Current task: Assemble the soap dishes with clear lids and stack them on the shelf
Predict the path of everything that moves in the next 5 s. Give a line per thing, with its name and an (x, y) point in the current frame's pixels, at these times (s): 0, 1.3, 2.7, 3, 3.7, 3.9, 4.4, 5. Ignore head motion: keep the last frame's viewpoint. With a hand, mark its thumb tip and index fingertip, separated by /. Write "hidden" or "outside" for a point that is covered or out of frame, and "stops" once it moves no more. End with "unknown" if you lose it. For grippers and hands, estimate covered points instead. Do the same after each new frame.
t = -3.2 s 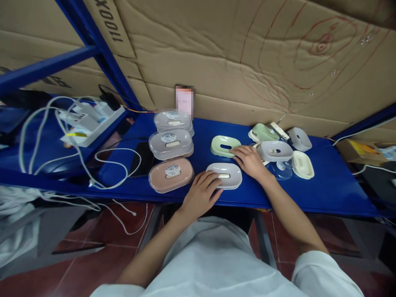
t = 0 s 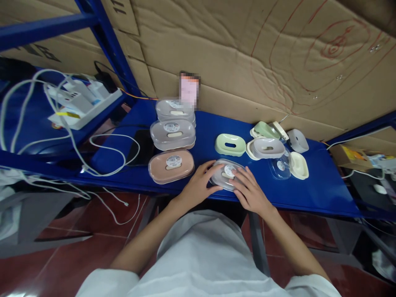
lavender soap dish: (226, 176) (211, 124) stops
clear lid with sticker: (227, 172) (212, 120) stops
green soap dish: (230, 144) (230, 144) (224, 167) (225, 168) (223, 163) (226, 164) (226, 168) (224, 167)
cream drip tray: (299, 165) (299, 165) (299, 165) (299, 163) (237, 178) (238, 178) (229, 180) hidden
lavender soap dish: (269, 148) (269, 148) (269, 148) (269, 148) (269, 148) (269, 148) (269, 148) (238, 135)
cream drip tray: (251, 150) (251, 150) (260, 148) (264, 147) stops
left hand: (220, 187)/(223, 166) (218, 181)/(223, 174) (217, 181)/(222, 173) (217, 181)/(222, 173) (218, 181)/(222, 176) (222, 179)/(226, 174) (220, 183)/(226, 178) (219, 182)/(223, 176)
right hand: (235, 193)/(226, 183) (221, 129)/(217, 121) (260, 147)/(262, 136) (297, 168)/(298, 165) (244, 190)/(237, 182) (250, 183)/(246, 173) (236, 185)/(230, 176) (233, 149)/(232, 141)

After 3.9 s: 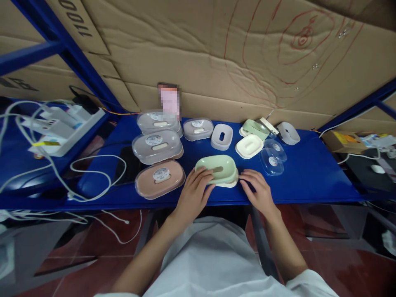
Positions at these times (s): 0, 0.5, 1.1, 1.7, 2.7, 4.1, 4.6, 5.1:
green soap dish: (216, 168) (218, 172) (214, 172) (214, 172) (214, 172) (216, 178) (217, 178) (218, 142)
cream drip tray: (228, 181) (220, 185) hidden hidden hidden hidden hidden hidden
clear lid with sticker: (276, 149) (276, 149) (276, 149) (276, 149) (276, 149) (216, 174) (216, 175) (218, 138)
lavender soap dish: (222, 136) (222, 136) (225, 137) (226, 137) (219, 149) (221, 144) (221, 144) hidden
left hand: (213, 185)/(216, 179) (212, 188)/(218, 183) (211, 188)/(214, 181) (211, 187)/(214, 182) (210, 186)/(215, 178) (212, 190)/(209, 166) (213, 190)/(210, 167) (210, 185)/(206, 165)
right hand: (243, 184)/(236, 175) (229, 188)/(221, 180) (223, 151)/(221, 143) (225, 149)/(226, 138) (226, 158)/(223, 152) (227, 192)/(220, 178) (226, 193)/(222, 179) (224, 156)/(226, 134)

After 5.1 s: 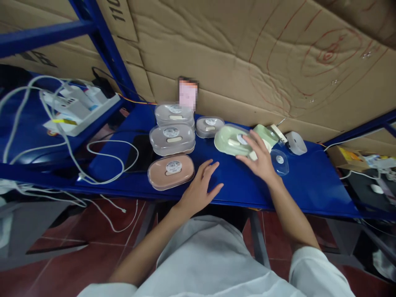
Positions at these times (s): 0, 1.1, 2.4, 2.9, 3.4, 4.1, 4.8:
green soap dish: (235, 142) (212, 122) stops
clear lid with sticker: (236, 139) (213, 118) stops
cream drip tray: (263, 148) (263, 148) (263, 148) (228, 186) (229, 187) hidden hidden
clear lid with sticker: (280, 162) (280, 162) (280, 162) (280, 162) (280, 162) (250, 162) (267, 165)
left hand: (220, 184)/(219, 163) (220, 185)/(224, 177) (219, 182)/(224, 173) (221, 185)/(224, 178) (223, 190)/(223, 184) (216, 185)/(222, 176) (220, 187)/(221, 181)
right hand: (237, 157)/(241, 136) (265, 165)/(267, 158) (242, 183)/(237, 175) (238, 189)/(243, 178) (235, 190)/(230, 177) (261, 181)/(257, 170) (260, 168)/(275, 167)

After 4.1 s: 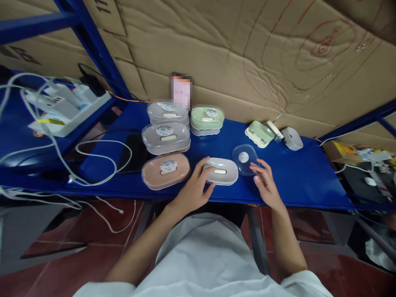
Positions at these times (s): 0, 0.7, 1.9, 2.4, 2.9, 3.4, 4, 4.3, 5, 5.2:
lavender soap dish: (221, 171) (221, 171) (218, 171) (209, 146) stops
clear lid with sticker: (245, 158) (264, 161) (222, 166) (206, 144) stops
green soap dish: (261, 131) (261, 131) (261, 131) (258, 127) (260, 135) (244, 147) (241, 152) (240, 156) (222, 171) (221, 172)
cream drip tray: (256, 139) (256, 139) (256, 139) (256, 139) (252, 134) (248, 152) (236, 176) (235, 173) (231, 178) (228, 180)
left hand: (212, 183)/(217, 173) (216, 185)/(217, 179) (216, 182)/(214, 160) (213, 181)/(217, 166) (214, 182)/(219, 169) (217, 186)/(222, 174) (219, 191)/(223, 186) (219, 189)/(224, 179) (218, 187)/(225, 175) (218, 188)/(225, 179)
right hand: (257, 178)/(253, 166) (257, 165)/(271, 163) (224, 183)/(221, 167) (247, 137)/(251, 127) (249, 145)/(248, 135) (241, 155)/(235, 146) (240, 163)/(234, 149) (235, 173)/(228, 172) (234, 184)/(223, 180) (231, 189)/(222, 183)

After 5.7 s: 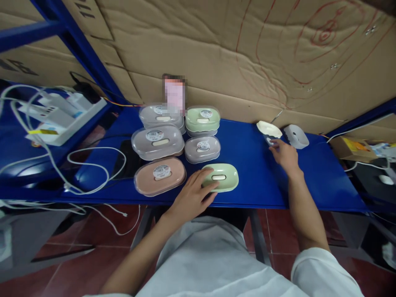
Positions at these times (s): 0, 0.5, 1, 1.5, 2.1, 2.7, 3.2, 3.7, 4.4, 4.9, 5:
green soap dish: (220, 177) (219, 179) (220, 179) (221, 181) (225, 153) (206, 144) stops
clear lid with sticker: (271, 141) (244, 156) (220, 174) (221, 178) (226, 150) (206, 139) stops
lavender soap dish: (296, 136) (296, 136) (296, 136) (296, 136) (296, 136) (296, 136) (294, 135) (247, 154) (229, 182) (222, 180) (222, 183)
cream drip tray: (269, 130) (269, 130) (269, 130) (269, 130) (269, 130) (265, 132) (239, 163) (239, 163) hidden hidden hidden
clear lid with sticker: hidden hidden hidden hidden hidden hidden hidden (290, 140) (290, 140) (243, 168) (224, 178)
left hand: (213, 193)/(220, 186) (213, 194)/(218, 187) (215, 194)/(209, 164) (216, 195)/(214, 168) (216, 196)/(216, 175) (214, 192)/(219, 173) (214, 193)/(223, 177) (215, 194)/(223, 177) (215, 196)/(221, 190) (213, 191)/(214, 182) (214, 193)/(214, 172)
right hand: (269, 147)/(269, 142) (249, 165)/(252, 151) (226, 193)/(221, 176) (228, 196)/(224, 177) (228, 170)/(234, 147) (253, 140)/(261, 131) (290, 137)/(294, 135) (258, 164)/(253, 159) (272, 153)/(269, 148) (251, 176)/(249, 161) (237, 192)/(230, 176)

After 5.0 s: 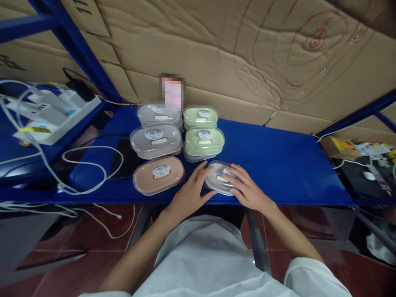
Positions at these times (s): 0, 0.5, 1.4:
lavender soap dish: (222, 179) (220, 181) (225, 187)
left hand: (213, 189)/(213, 169) (213, 189)/(214, 167) (214, 190)/(221, 175)
right hand: (235, 188)/(228, 173) (224, 194)/(220, 181) (241, 142)/(232, 131)

